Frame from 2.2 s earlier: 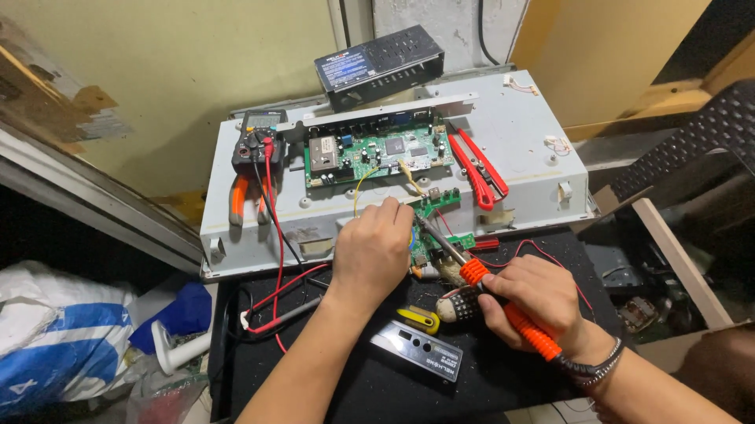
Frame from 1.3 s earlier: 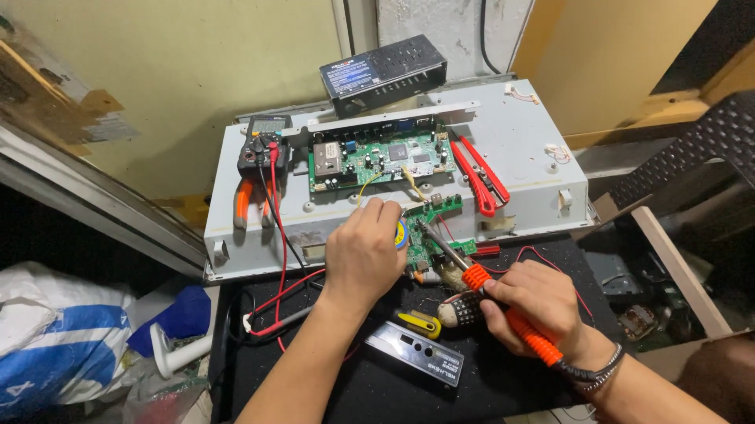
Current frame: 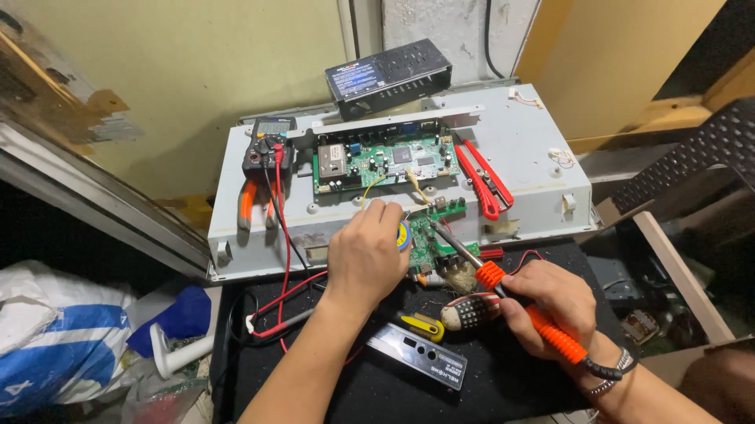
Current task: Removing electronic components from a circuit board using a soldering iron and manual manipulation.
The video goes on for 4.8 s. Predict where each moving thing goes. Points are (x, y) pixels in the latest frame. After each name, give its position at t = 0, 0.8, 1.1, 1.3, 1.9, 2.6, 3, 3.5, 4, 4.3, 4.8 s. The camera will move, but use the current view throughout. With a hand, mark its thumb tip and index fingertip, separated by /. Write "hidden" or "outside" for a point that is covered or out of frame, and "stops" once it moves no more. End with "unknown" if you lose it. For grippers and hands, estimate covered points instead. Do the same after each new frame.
orange soldering iron: (512, 294) (533, 287) (538, 281) (555, 275) (555, 270) (515, 273) (498, 280) (492, 281) stops
U-shaped green circuit board: (434, 240) (430, 244) (429, 242) (427, 220) (417, 228) (411, 227) stops
blue and yellow solder spool: (402, 237) (393, 236) (385, 230) (374, 223) (359, 231) (379, 229) (386, 235) stops
left hand: (398, 240)/(394, 226) (388, 241)/(385, 221) (391, 226)/(380, 224) (388, 218)/(375, 218) (373, 229)/(362, 231) (383, 235)/(380, 215) (390, 245)/(381, 222) (391, 246)/(381, 226) (389, 243)/(382, 227) stops
right hand: (507, 302)/(507, 282) (527, 298)/(532, 271) (532, 295)/(543, 266) (553, 293)/(564, 261) (549, 284)/(559, 255) (518, 282)/(511, 259) (498, 291)/(493, 269) (489, 292)/(486, 270) (484, 294)/(484, 273) stops

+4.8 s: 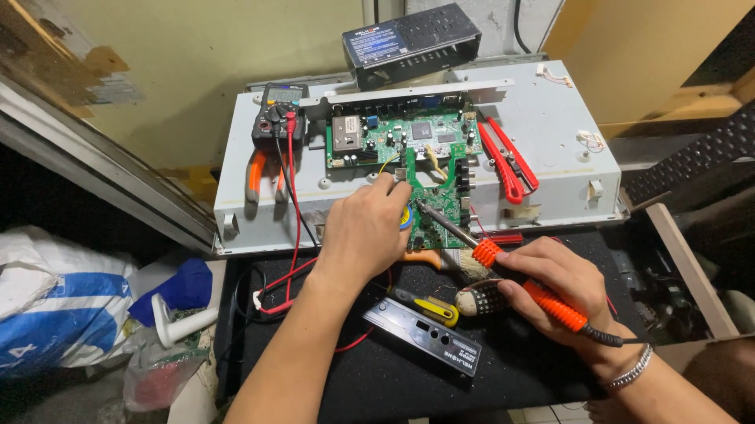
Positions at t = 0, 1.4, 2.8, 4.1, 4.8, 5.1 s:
orange soldering iron: (511, 270) (618, 168) (533, 195) (535, 193) (529, 200) (527, 207)
blue and yellow solder spool: (405, 217) (381, 192) (433, 241) (380, 206) stops
left hand: (402, 219)/(397, 204) (400, 185)/(379, 170) (437, 256)/(456, 235) (391, 201)/(386, 202) stops
right hand: (500, 283)/(503, 258) (605, 167)/(619, 150) (508, 191)/(518, 175) (534, 187)/(534, 186) (526, 195)/(528, 192) (520, 202)/(524, 196)

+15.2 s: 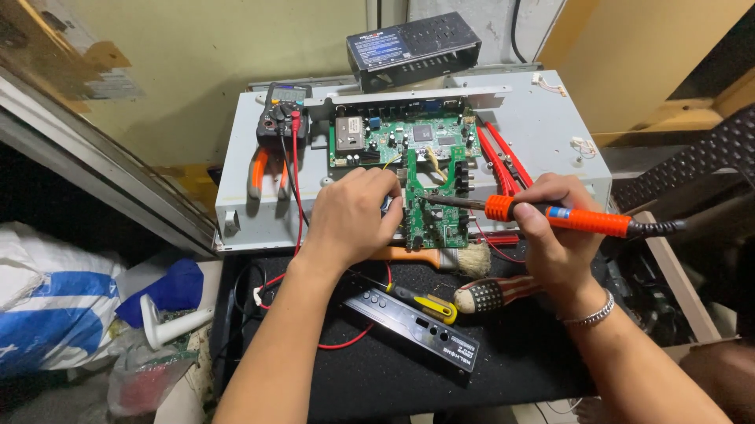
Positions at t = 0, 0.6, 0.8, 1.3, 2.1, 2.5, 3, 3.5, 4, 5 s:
orange soldering iron: (530, 212) (531, 212) (531, 212) (525, 212) (527, 212) (537, 212) (535, 215) (534, 215) (534, 216) (533, 236)
blue and yellow solder spool: (386, 204) (387, 204) (386, 203) (387, 204) (385, 203) (385, 202) (386, 219) (395, 226) (396, 223) (401, 228)
left hand: (399, 198)/(391, 200) (399, 197)/(392, 198) (400, 197)/(392, 199) (401, 196)/(393, 200) (399, 197)/(391, 197) (397, 197)/(389, 199) (393, 220)/(388, 219) (401, 233)/(394, 232) (400, 227)/(394, 225) (409, 229)/(401, 228)
right hand: (522, 203)/(522, 199) (520, 202)/(520, 198) (520, 203)/(520, 199) (518, 205)/(516, 199) (521, 203)/(519, 198) (533, 199)/(532, 198) (537, 206)/(535, 205) (534, 206)/(535, 204) (534, 206)/(533, 206) (528, 223)/(529, 230)

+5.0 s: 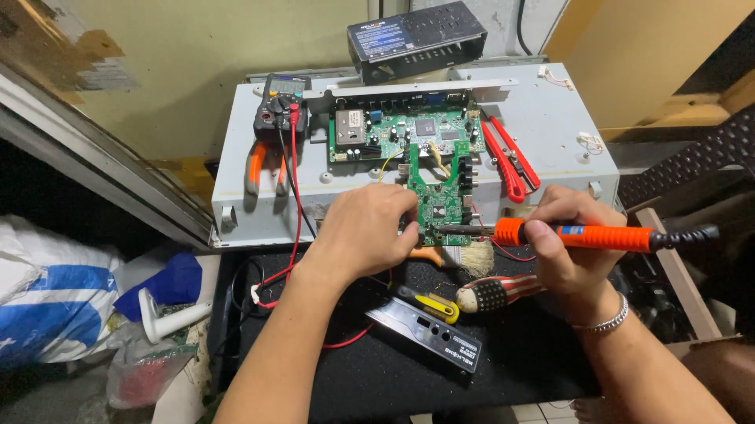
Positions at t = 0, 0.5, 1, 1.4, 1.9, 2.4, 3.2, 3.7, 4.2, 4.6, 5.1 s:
orange soldering iron: (539, 234) (536, 234) (541, 234) (545, 207) (539, 195) stops
blue and yellow solder spool: (402, 224) (402, 223) (399, 220) (386, 206) (386, 198) (388, 198) (394, 202) stops
left hand: (411, 225)/(403, 224) (409, 224)/(402, 223) (406, 221)/(401, 219) (395, 201)/(387, 203) (395, 189)/(388, 193) (397, 191)/(388, 193) (403, 198)/(394, 197) (404, 196)/(396, 194) (396, 194)/(389, 195) (400, 195)/(390, 197) (403, 194)/(395, 192)
right hand: (535, 221)/(535, 227) (532, 224)/(532, 228) (537, 221)/(537, 226) (550, 194)/(549, 195) (541, 181)/(539, 188) stops

